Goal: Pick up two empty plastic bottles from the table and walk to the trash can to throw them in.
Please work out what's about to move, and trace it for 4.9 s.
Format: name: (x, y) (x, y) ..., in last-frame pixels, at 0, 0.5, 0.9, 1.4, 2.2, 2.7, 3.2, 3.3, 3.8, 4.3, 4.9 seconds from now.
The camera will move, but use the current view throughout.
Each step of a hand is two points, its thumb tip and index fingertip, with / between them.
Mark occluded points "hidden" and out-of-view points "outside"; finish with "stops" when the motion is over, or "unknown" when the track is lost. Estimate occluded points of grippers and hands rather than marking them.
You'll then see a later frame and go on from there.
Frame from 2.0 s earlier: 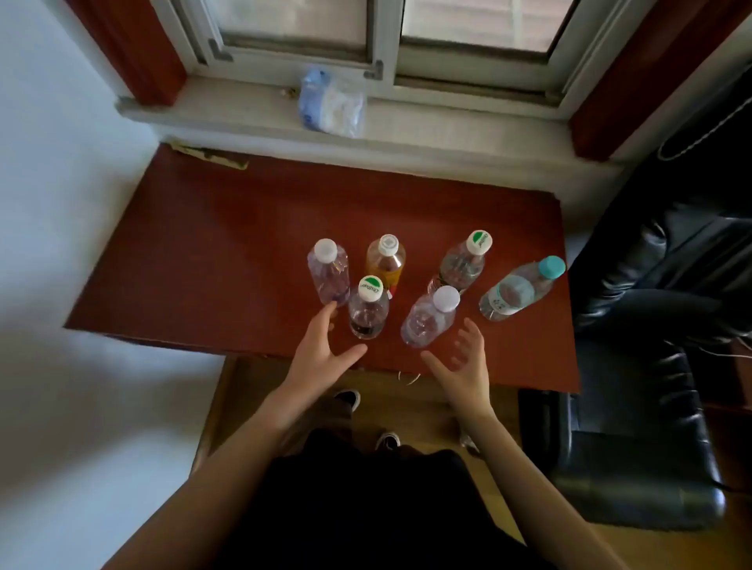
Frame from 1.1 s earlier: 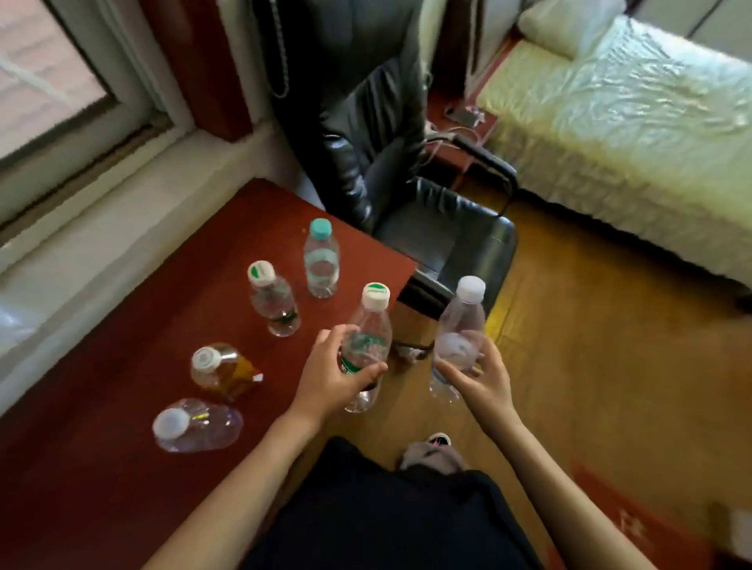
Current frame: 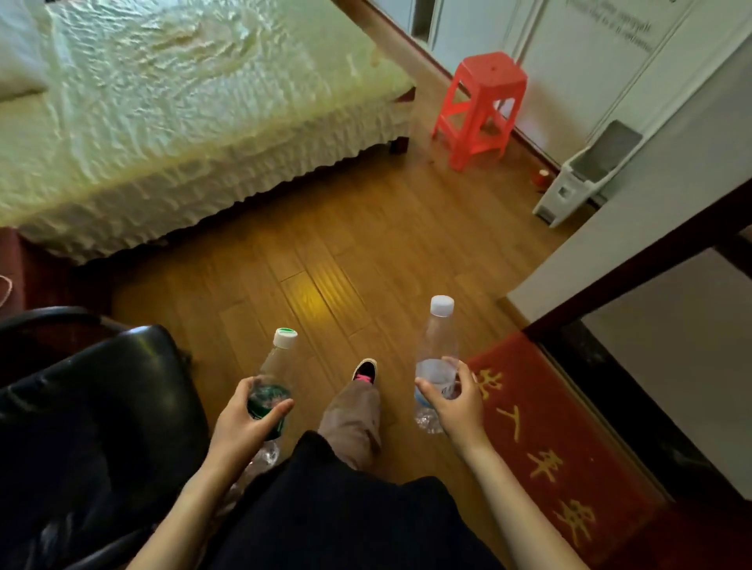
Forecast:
clear bottle with dark green label: (269, 397) (384, 154) (446, 97) (489, 43) (630, 23) (640, 76) (602, 161) (596, 168) (585, 183) (590, 178) (590, 178)
clear bottle with white and blue label: (436, 367) (507, 212) (542, 145) (577, 60) (671, 76) (668, 109) (614, 175) (610, 177) (606, 178) (621, 162) (595, 163)
left hand: (293, 401)/(274, 382) (397, 162)/(386, 151) (456, 106)/(445, 98) (498, 48)/(485, 46) (632, 28)/(627, 28) (641, 83)/(636, 81) (601, 166)/(599, 164) (594, 172)/(592, 171) (585, 187)/(579, 185) (593, 163)/(593, 164) (575, 157)/(571, 160)
right hand: (417, 381)/(439, 361) (488, 222)/(510, 218) (525, 152)/(542, 152) (564, 64)/(580, 68) (661, 72)/(672, 88) (660, 109)/(664, 112) (609, 173)/(609, 177) (605, 176)/(605, 178) (600, 179)/(605, 177) (614, 162)/(618, 163) (585, 162)/(593, 166)

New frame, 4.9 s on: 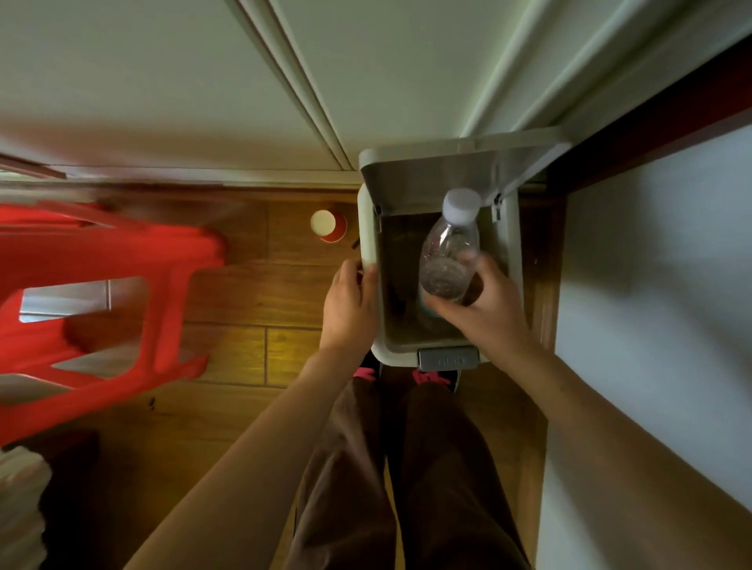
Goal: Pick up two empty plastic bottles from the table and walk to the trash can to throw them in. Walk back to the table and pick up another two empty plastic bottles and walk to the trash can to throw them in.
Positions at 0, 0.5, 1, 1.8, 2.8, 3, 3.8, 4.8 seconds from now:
clear bottle with white and blue label: (449, 259) (415, 247) (435, 320) (435, 320) hidden hidden hidden hidden
right hand: (422, 295)/(447, 253) (399, 281)/(423, 245) unknown

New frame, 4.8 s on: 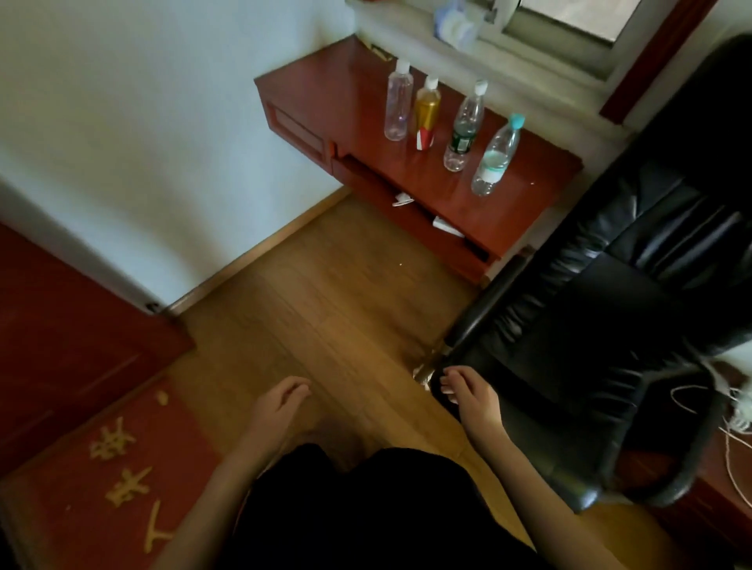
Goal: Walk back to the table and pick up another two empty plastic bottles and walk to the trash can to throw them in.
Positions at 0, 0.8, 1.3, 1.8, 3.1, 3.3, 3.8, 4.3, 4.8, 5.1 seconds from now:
clear bottle with dark green label: (464, 129) (464, 129) (464, 129) (466, 134) (407, 233) (399, 299) (350, 532) outside outside hidden
clear bottle with teal cap: (496, 157) (496, 157) (496, 157) (499, 153) (364, 329) (302, 406) outside outside outside hidden
left hand: (308, 386)/(313, 391) (364, 156)/(369, 165) (442, 139)/(438, 125) (473, 136)/(471, 120) (395, 231)/(420, 228) (384, 302)/(412, 299) (315, 543)/(361, 555) outside outside unknown
right hand: (449, 372)/(440, 376) (446, 211)/(436, 215) (479, 165)/(515, 163) (484, 158)/(501, 156) (356, 310)/(370, 337) (302, 378)/(308, 418) outside outside outside unknown

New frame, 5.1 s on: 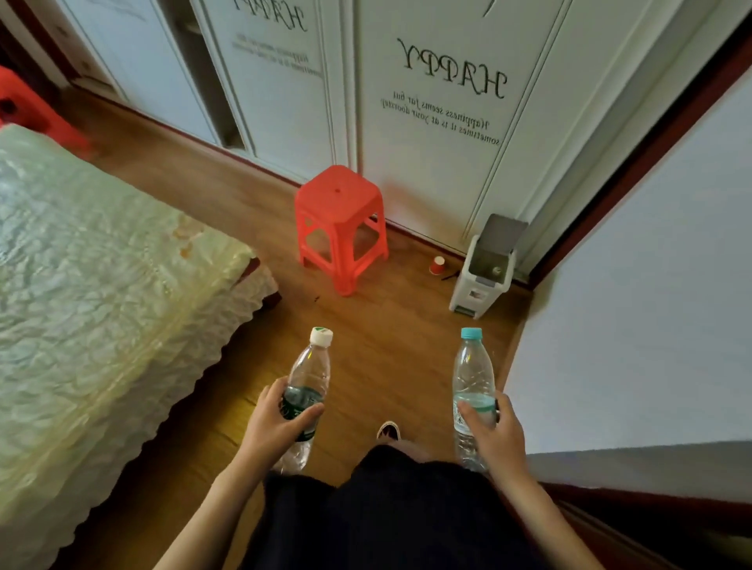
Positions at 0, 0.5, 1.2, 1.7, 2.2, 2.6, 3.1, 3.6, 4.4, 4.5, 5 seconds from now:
clear bottle with dark green label: (302, 401) (335, 247) (451, 145) (498, 189) (496, 240) (499, 249) (491, 264) (485, 269) (483, 255) stops
clear bottle with teal cap: (474, 401) (465, 243) (535, 205) (559, 221) (520, 264) (515, 275) (515, 273) (515, 274) (510, 261) (503, 264) (486, 263)
left hand: (323, 405)/(305, 387) (348, 254)/(333, 246) (456, 155)/(451, 151) (507, 193)/(493, 197) (501, 247)/(492, 242) (502, 257)/(494, 249) (495, 275)/(484, 268) (487, 278)/(477, 270) (474, 247)/(472, 244) (473, 250)/(468, 247) (470, 255)/(467, 259)
right hand: (459, 404)/(473, 393) (454, 246)/(467, 244) (526, 204)/(537, 214) (554, 219)/(560, 229) (517, 267)/(518, 268) (513, 276)/(512, 279) (515, 274)/(512, 276) (515, 271)/(512, 280) (509, 259)/(508, 268) (501, 261)/(501, 269) (484, 255)/(484, 266)

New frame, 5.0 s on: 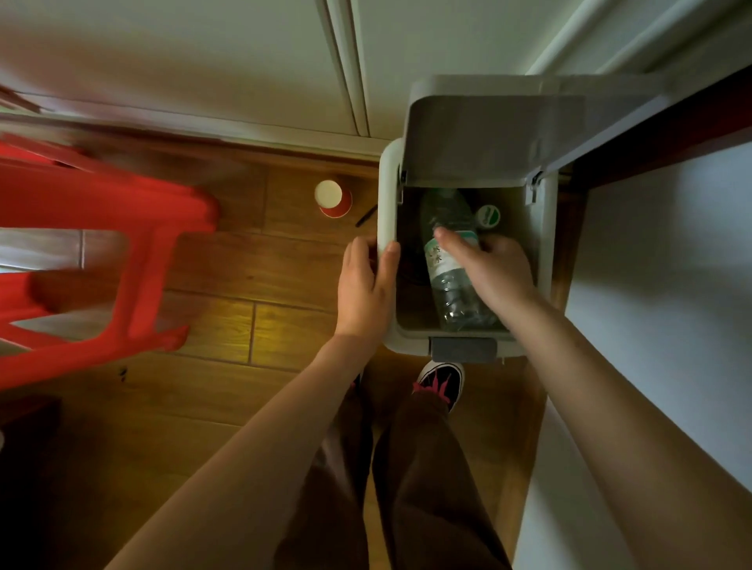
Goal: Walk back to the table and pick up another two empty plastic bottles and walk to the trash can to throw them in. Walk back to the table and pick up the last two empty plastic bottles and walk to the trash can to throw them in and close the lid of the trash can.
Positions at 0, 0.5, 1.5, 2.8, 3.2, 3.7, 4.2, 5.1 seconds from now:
clear bottle with teal cap: (454, 261) (425, 256) (416, 264) (416, 264) (416, 264) hidden hidden hidden
right hand: (442, 227)/(448, 252) (407, 261)/(431, 241) unknown

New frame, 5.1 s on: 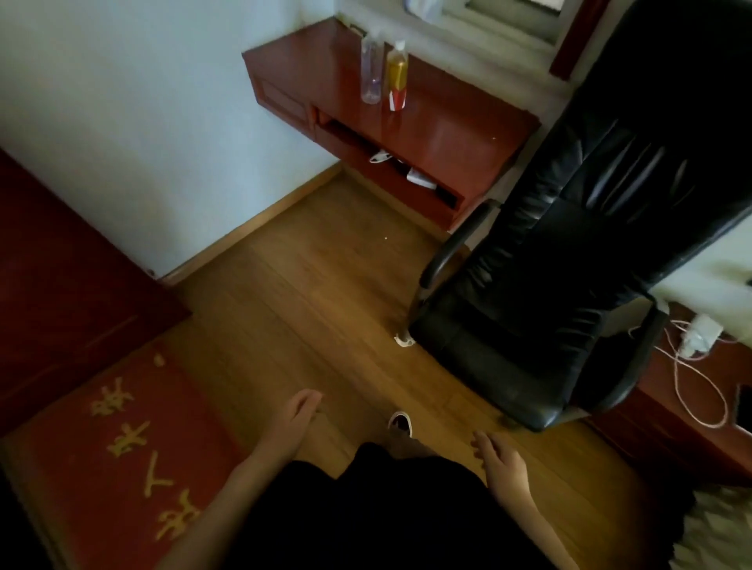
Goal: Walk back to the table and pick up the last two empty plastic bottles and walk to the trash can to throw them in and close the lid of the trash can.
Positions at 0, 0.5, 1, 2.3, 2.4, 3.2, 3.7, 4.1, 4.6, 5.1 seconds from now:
clear ribbed bottle with white cap: (371, 67) (371, 67) (371, 67) (373, 62) (372, 55) (244, 73) (171, 174) (164, 294) (226, 416) outside
bottle with yellow and red label: (397, 78) (397, 78) (397, 78) (398, 78) (397, 73) (297, 58) (195, 103) (133, 219) (52, 416) outside
left hand: (317, 395)/(329, 402) (275, 296)/(289, 300) (267, 140)/(274, 146) (372, 73)/(377, 61) (374, 65)/(376, 56) (249, 66)/(245, 76) (160, 153)/(165, 186) (147, 281)/(153, 313) (209, 423)/(227, 428) outside
right hand: (478, 433)/(469, 443) (397, 234)/(391, 238) (374, 162)/(369, 166) (383, 80)/(402, 78) (382, 73)/(402, 74) (294, 60)/(296, 58) (201, 108)/(189, 101) (149, 224)/(125, 218) (77, 399)/(49, 424) outside

